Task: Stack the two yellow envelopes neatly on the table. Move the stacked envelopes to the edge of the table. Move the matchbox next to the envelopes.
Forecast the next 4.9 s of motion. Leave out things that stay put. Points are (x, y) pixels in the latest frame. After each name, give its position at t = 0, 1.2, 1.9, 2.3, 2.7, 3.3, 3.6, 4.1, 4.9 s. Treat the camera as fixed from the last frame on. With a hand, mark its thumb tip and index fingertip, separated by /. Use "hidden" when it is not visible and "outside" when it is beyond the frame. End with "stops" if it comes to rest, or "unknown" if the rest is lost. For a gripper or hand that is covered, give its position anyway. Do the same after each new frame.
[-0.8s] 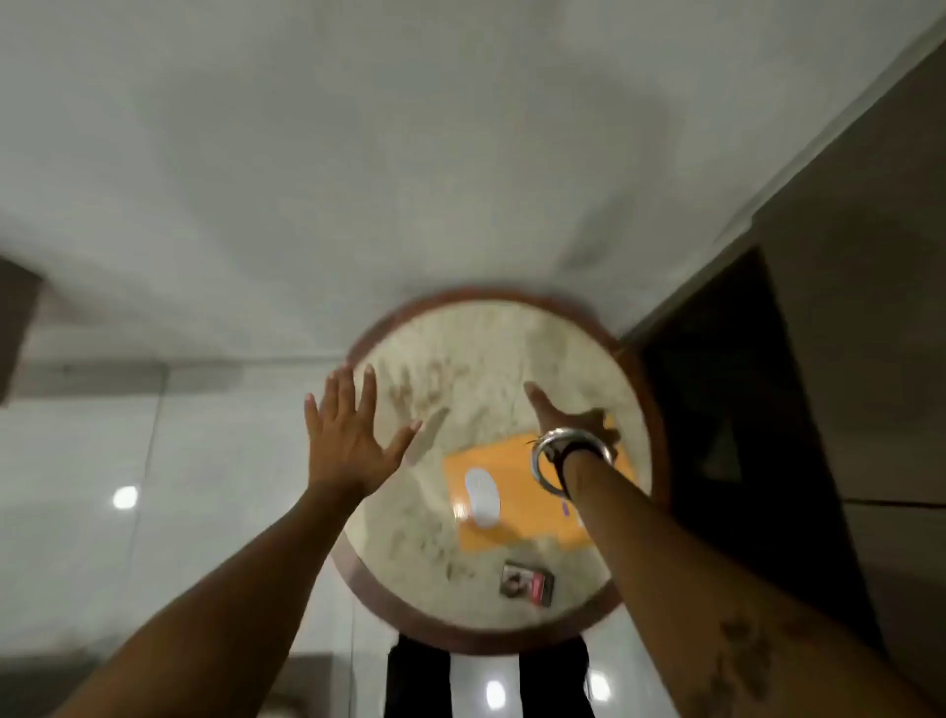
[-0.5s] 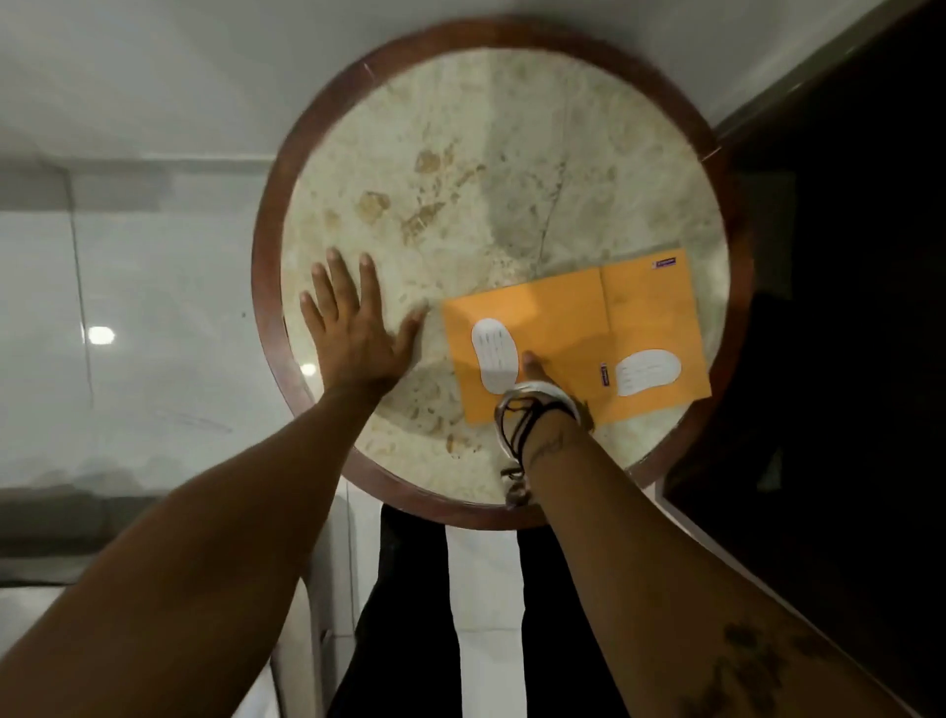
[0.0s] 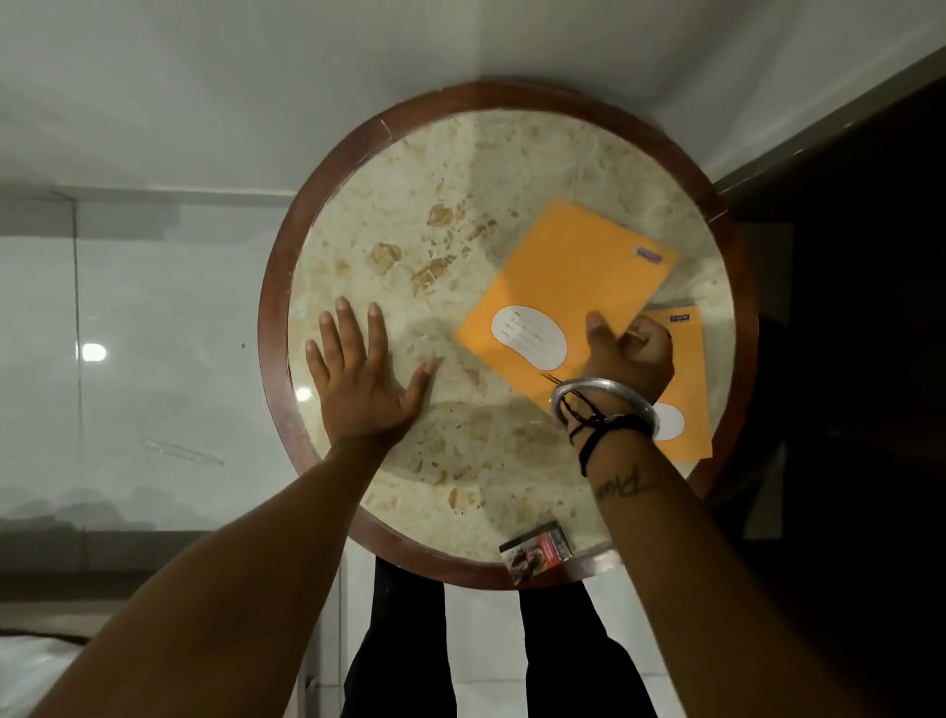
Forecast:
yellow envelope with white label: (568, 305) (492, 255) (492, 255) (510, 259) (530, 264) (562, 271) hidden hidden hidden
yellow envelope with white label: (677, 382) (636, 388) (639, 262) (497, 251) (492, 250) (560, 287) (644, 202) (668, 224) (670, 223)
left hand: (427, 357)/(366, 309) (440, 367)/(371, 305) (437, 366)/(368, 304) (429, 360)/(369, 306) (438, 199)/(412, 239) (509, 298)/(495, 269) (603, 221)/(583, 231) (638, 214)/(610, 251) (448, 360)/(391, 289)
right hand: (588, 317)/(617, 324) (619, 388)/(709, 376) (672, 265)/(671, 256) (540, 241)/(547, 244) (520, 226)/(558, 233) (585, 291)/(604, 274) (683, 211)/(703, 192) (701, 226)/(724, 229) (535, 549)/(545, 513)

